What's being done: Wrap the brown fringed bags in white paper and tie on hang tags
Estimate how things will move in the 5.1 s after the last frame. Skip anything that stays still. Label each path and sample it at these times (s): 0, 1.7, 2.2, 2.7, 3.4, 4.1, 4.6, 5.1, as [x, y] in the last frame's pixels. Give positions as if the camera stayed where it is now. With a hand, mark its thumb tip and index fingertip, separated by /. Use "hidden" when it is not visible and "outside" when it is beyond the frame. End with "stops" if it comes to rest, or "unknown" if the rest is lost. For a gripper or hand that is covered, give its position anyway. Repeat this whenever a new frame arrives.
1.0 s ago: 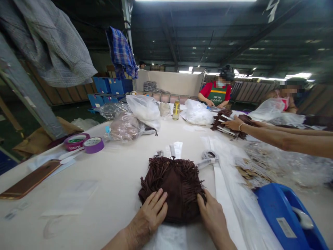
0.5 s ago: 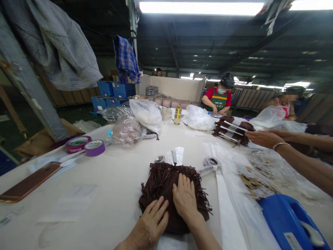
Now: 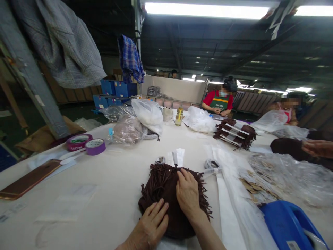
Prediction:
small white paper sheet: [68, 203] [68, 203] [146, 207] [251, 212] [267, 226] hidden hidden hidden
left hand: [162, 225]/[168, 218] [144, 201]/[144, 189] unknown
right hand: [184, 182]/[181, 173] [171, 208]/[172, 196] [170, 204]/[172, 192] [167, 203]/[172, 190] [173, 205]/[174, 194] [170, 207]/[173, 194] [175, 221]/[168, 202] [175, 220]/[165, 205]

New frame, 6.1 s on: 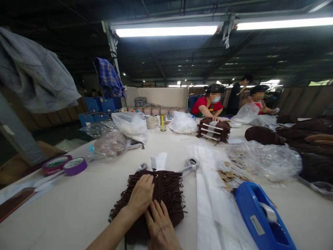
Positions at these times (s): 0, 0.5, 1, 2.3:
brown fringed bag: [150, 205] [150, 205] [150, 205] [157, 196]
bag handle wrapped in white: [153, 163] [161, 166] [157, 162] hidden
left hand: [150, 183]/[153, 179] [163, 166]/[156, 171] [157, 164]/[155, 172] unknown

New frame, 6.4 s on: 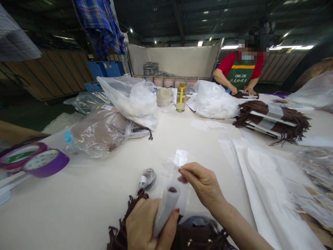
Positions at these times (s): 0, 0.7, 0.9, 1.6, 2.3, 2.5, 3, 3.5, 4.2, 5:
brown fringed bag: hidden outside outside outside outside outside outside outside outside [175, 249]
long white paper strip: [180, 167] [178, 180] [176, 174] [175, 185] [174, 183] [172, 183] outside outside outside outside
bag handle wrapped in white: hidden [156, 194] [168, 217] outside outside outside hidden hidden hidden hidden
right hand: [181, 170]/[179, 174] [172, 174]/[174, 159] [173, 173]/[177, 154] [171, 177]/[175, 158] [168, 171]/[173, 155] [166, 164]/[172, 149] outside outside outside unknown

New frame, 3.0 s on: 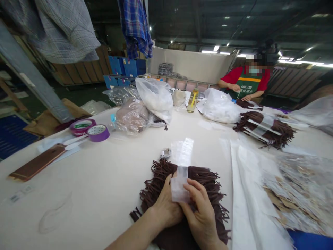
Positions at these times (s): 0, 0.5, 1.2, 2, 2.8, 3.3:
brown fringed bag: [182, 203] [182, 203] [182, 203] [180, 197] stops
long white paper strip: [181, 183] [184, 191] [181, 190] [178, 203] [180, 210] [178, 209]
right hand: [186, 200]/[183, 188] [189, 209]/[188, 197] [186, 228]/[177, 212] outside outside/[184, 243] outside

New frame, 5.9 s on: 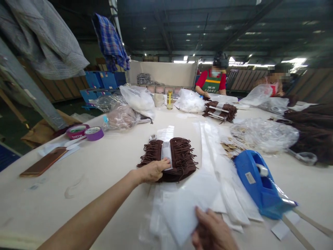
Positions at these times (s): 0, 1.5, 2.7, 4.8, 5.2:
left hand: [158, 172]/[173, 169] [159, 176]/[171, 165] [165, 175]/[171, 165] [167, 179]/[169, 177] [168, 184]/[171, 178]

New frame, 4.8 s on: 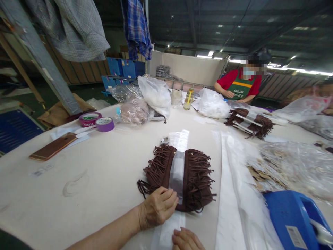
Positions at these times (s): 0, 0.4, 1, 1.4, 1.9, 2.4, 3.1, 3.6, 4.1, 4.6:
left hand: [176, 207]/[179, 203] [176, 213]/[181, 205] [173, 192]/[172, 178] [177, 194]/[180, 187] [177, 201]/[181, 190] [176, 199]/[179, 189] [174, 193]/[174, 183] [177, 193]/[172, 179] [179, 192]/[175, 183] [174, 182]/[179, 187]

